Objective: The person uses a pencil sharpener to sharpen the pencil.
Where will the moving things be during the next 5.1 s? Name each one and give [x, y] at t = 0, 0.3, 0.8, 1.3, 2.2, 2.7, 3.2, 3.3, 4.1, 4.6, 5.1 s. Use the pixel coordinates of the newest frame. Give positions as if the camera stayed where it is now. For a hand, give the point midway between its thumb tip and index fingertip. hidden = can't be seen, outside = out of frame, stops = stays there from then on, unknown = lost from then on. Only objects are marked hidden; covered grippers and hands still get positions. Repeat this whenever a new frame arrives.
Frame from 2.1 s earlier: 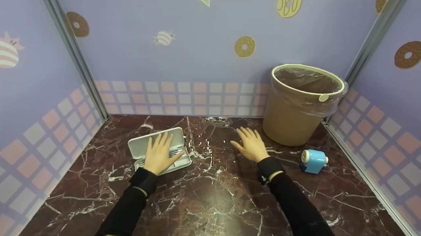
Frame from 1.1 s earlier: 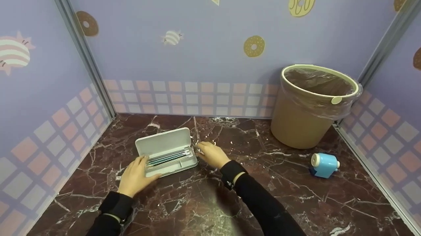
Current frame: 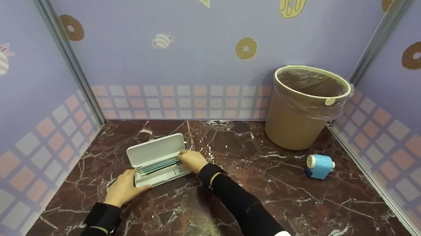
teal pencil: [160, 167] [160, 167] [160, 167] [160, 166] [159, 166] [161, 165] [171, 162] [174, 162] [213, 155] [235, 153] [241, 155]
right hand: [180, 158] [179, 158] [179, 158] [177, 156] [175, 156] [180, 154] [190, 154] [193, 155] [223, 162] [239, 166] [243, 169]

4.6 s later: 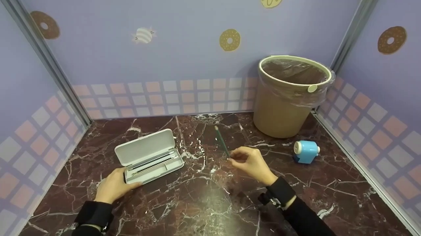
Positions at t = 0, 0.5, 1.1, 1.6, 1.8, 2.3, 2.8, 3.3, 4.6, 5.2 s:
teal pencil: [223, 144] [229, 144] [227, 148] [225, 153] [222, 155] [222, 155] [222, 157] [223, 164] [227, 170] [225, 170]
left hand: [134, 173] [132, 174] [193, 158] [221, 159] [224, 160] [225, 160] [220, 163] [213, 169] stops
right hand: [228, 157] [233, 160] [229, 164] [228, 167] [227, 168] [227, 169] [230, 168] [236, 161] [234, 168] [235, 167]

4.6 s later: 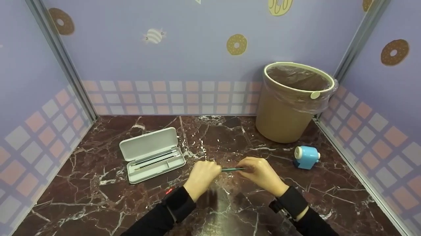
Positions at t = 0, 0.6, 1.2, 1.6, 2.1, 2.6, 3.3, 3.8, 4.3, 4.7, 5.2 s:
teal pencil: [228, 170] [226, 170] [226, 170] [226, 171] [221, 172] [218, 173] [217, 173] [216, 173] [214, 172] stops
blue crank pencil sharpener: [307, 157] [307, 157] [307, 157] [307, 157] [307, 157] [307, 157] [306, 157] [306, 158] [300, 159] [275, 164] [252, 177]
left hand: [211, 171] [213, 169] [210, 169] [209, 170] [201, 171] [198, 171] [197, 172] [196, 172] stops
right hand: [235, 168] [236, 168] [238, 169] [240, 169] [270, 162] [305, 153] [307, 152] [308, 154] [302, 155] [277, 159] [254, 171]

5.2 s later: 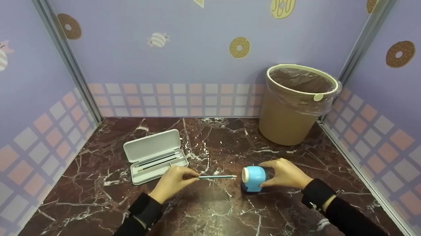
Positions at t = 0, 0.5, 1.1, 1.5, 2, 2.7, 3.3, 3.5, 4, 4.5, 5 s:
teal pencil: [215, 177] [216, 180] [215, 183] [216, 183] [217, 183] [219, 183] [219, 183] [220, 183] [222, 183] stops
blue crank pencil sharpener: [253, 179] [245, 183] [241, 186] stops
left hand: [196, 175] [196, 178] [196, 181] [197, 181] [197, 182] [199, 181] [199, 181] [201, 181] [203, 181] [204, 181] [206, 181]
right hand: [257, 173] [248, 177] [243, 180] stops

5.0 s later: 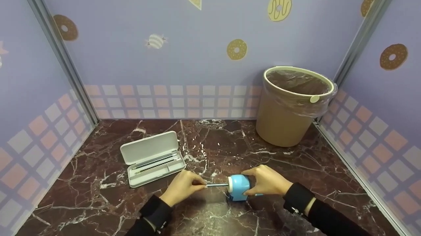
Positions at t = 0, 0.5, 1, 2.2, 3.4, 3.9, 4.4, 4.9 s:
blue crank pencil sharpener: [239, 187] [239, 188] [237, 187] [229, 188] stops
left hand: [204, 183] [205, 183] [208, 182] [223, 189] stops
right hand: [239, 182] [239, 182] [238, 183] [227, 184] [239, 193] [241, 195] [240, 192] [241, 190]

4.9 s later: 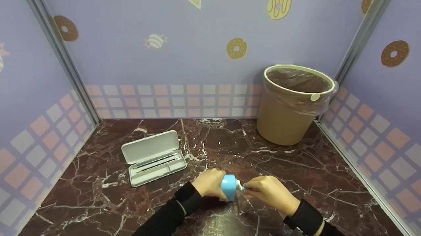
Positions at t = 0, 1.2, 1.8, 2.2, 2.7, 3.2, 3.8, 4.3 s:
right hand: [242, 188] [242, 185] [242, 183] [240, 175] [240, 173] [239, 171] [238, 177] [237, 180]

